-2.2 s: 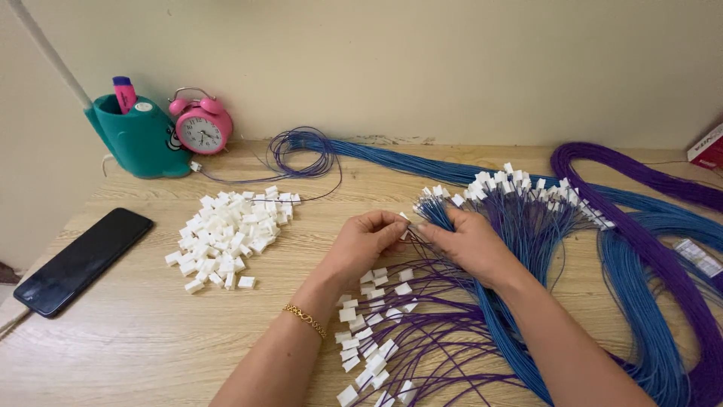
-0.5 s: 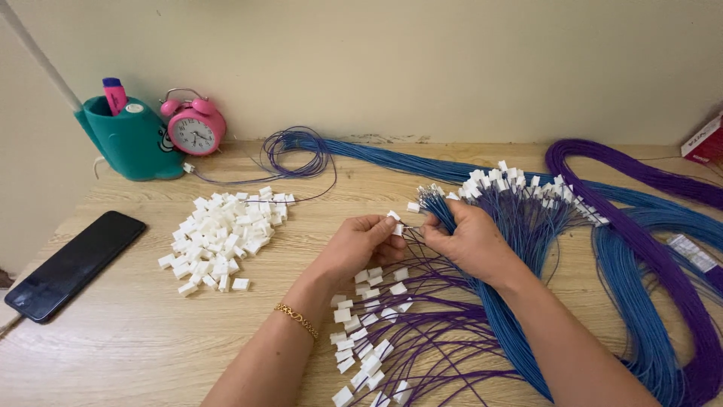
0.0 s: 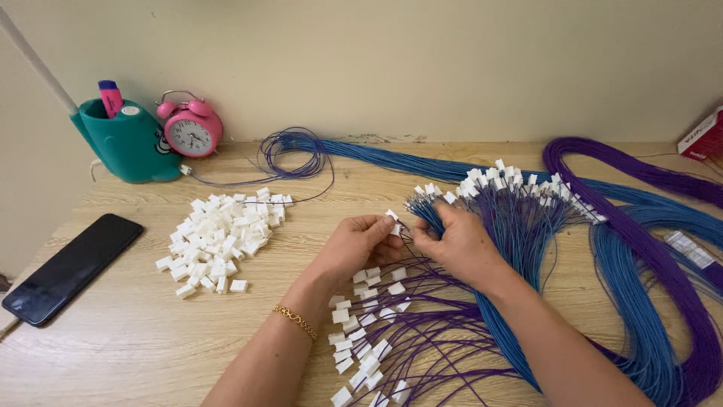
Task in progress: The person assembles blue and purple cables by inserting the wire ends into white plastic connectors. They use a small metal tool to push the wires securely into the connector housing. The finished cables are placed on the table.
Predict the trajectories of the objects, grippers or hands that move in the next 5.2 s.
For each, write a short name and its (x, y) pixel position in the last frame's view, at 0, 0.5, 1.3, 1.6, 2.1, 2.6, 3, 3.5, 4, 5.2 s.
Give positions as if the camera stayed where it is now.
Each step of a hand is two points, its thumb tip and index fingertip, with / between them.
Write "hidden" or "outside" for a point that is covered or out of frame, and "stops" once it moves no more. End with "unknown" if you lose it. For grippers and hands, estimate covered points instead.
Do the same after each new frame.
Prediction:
purple cable with white connector: (395, 228) (397, 228) (396, 220) (397, 226) (393, 231) (378, 236) (389, 231) hidden hidden hidden
purple cable with white connector: hidden hidden hidden hidden hidden hidden hidden (392, 233) (393, 233) (381, 221)
left hand: (392, 218)/(400, 228) (392, 218)/(399, 227) (398, 221)/(397, 212) (393, 254)/(394, 238) (394, 286)/(395, 262) (381, 284)/(373, 276) (377, 248)/(379, 244) (389, 228)/(392, 225) (390, 226)/(394, 224) (387, 235)/(391, 216)
right hand: (415, 232)/(426, 232) (413, 228)/(424, 230) (403, 228)/(409, 236) (407, 220)/(414, 239) (417, 217)/(417, 234) (412, 218)/(416, 236) (413, 226)/(423, 238) (401, 228)/(420, 241) (410, 227)/(415, 230) (406, 226)/(412, 230)

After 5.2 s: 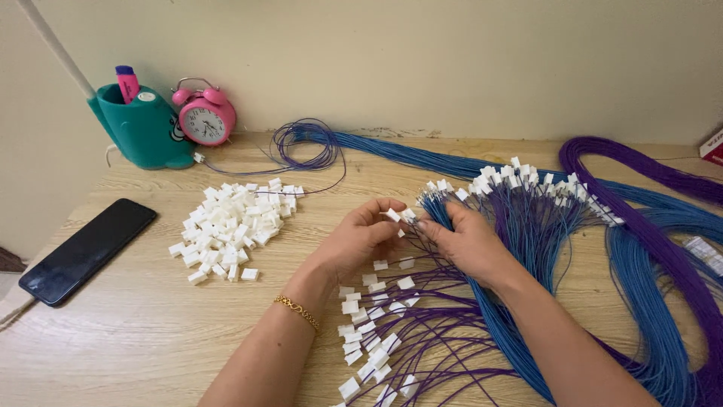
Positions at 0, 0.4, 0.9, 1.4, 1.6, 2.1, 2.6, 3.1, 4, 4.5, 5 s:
purple cable with white connector: (393, 215) (400, 215) (398, 217) (397, 217) (398, 218) (398, 218) (400, 221) (401, 220) (405, 221) (408, 213) (406, 226)
left hand: (399, 229)/(404, 210) (395, 215)/(405, 212) (398, 220)/(404, 207) (400, 221)/(404, 208) (401, 222)/(404, 208) (400, 223)/(404, 208) (402, 226)/(407, 212) (400, 225)/(403, 214) (403, 226)/(404, 215) (405, 217)/(402, 203) (403, 209)/(406, 204)
right hand: (418, 221)/(424, 225) (427, 215)/(433, 219) (422, 222)/(426, 220) (425, 224)/(429, 223) (424, 226)/(430, 227) (424, 226)/(432, 230) (423, 225)/(437, 231) (419, 218)/(433, 233) (425, 218)/(442, 230) (416, 224)/(427, 237) (407, 221)/(427, 240)

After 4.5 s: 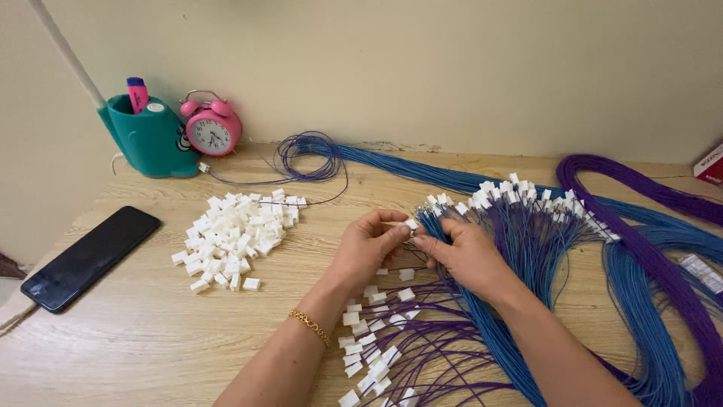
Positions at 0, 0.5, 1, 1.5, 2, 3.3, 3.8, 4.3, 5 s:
right hand: (417, 237)/(427, 250) (409, 234)/(428, 253) (426, 225)/(435, 245) (415, 228)/(427, 242) (418, 226)/(427, 238) (422, 231)/(433, 241) (424, 231)/(439, 249) (421, 233)/(436, 250) (418, 228)/(435, 250)

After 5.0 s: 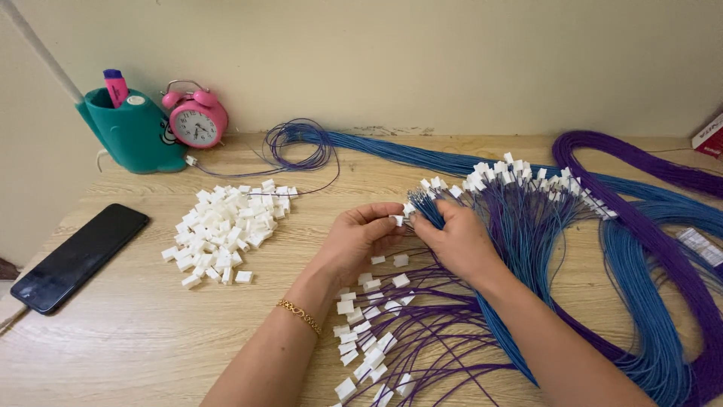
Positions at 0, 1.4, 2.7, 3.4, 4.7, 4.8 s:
purple cable with white connector: (377, 259) (377, 259) (377, 259) (377, 251) (393, 209) (393, 208)
left hand: (398, 223)/(400, 210) (390, 218)/(392, 202) (396, 225)/(392, 207) (380, 260)/(380, 245) (395, 217)/(401, 199) (394, 215)/(400, 197)
right hand: (410, 214)/(428, 235) (409, 231)/(415, 222) (415, 215)/(433, 228) (408, 224)/(422, 241) (416, 211)/(425, 216) (416, 209)/(422, 212)

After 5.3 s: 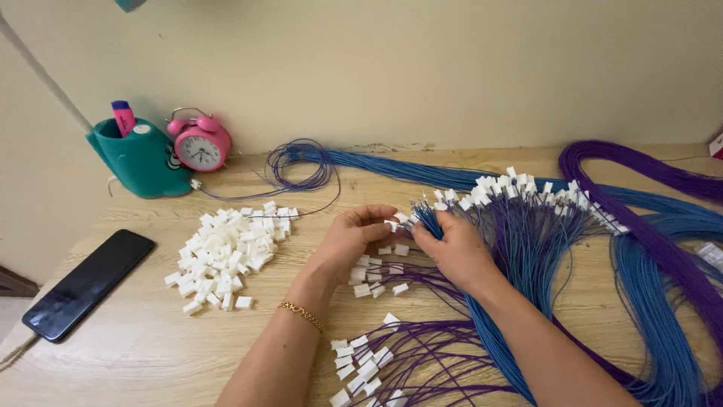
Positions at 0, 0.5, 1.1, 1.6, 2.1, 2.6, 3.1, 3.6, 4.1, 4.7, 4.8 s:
left hand: (393, 231)/(395, 214) (394, 232)/(395, 211) (395, 231)/(396, 209) (400, 232)/(401, 212) (401, 232)/(399, 213) (393, 247)/(396, 232) (400, 257)/(398, 246) (398, 247)/(406, 241) (400, 234)/(407, 235) (400, 235)/(405, 230) (400, 235)/(406, 229)
right hand: (417, 229)/(427, 241) (419, 227)/(430, 241) (416, 229)/(430, 244) (412, 232)/(431, 244) (424, 215)/(443, 234) (409, 232)/(420, 242) (410, 237)/(424, 236) (416, 232)/(420, 234) (415, 234)/(424, 237) (416, 240)/(422, 242) (421, 238)/(426, 239)

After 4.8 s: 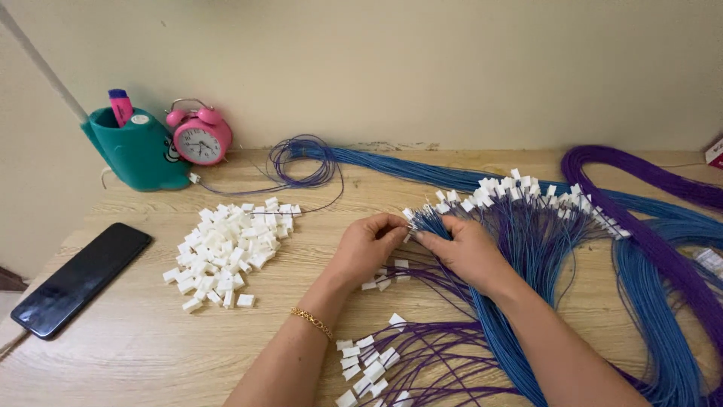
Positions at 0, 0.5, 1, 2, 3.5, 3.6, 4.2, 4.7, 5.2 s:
bundle of blue wires: (430, 224) (433, 221) (441, 219) (443, 220) (440, 220) (440, 220) (437, 222) (434, 222) (448, 209)
right hand: (426, 236)/(430, 237) (422, 233)/(434, 247) (429, 231)/(441, 242) (429, 231)/(433, 231) (432, 241)/(435, 239) (432, 242)/(435, 239) (426, 238)/(431, 238) (425, 237)/(432, 242) (428, 221)/(431, 220)

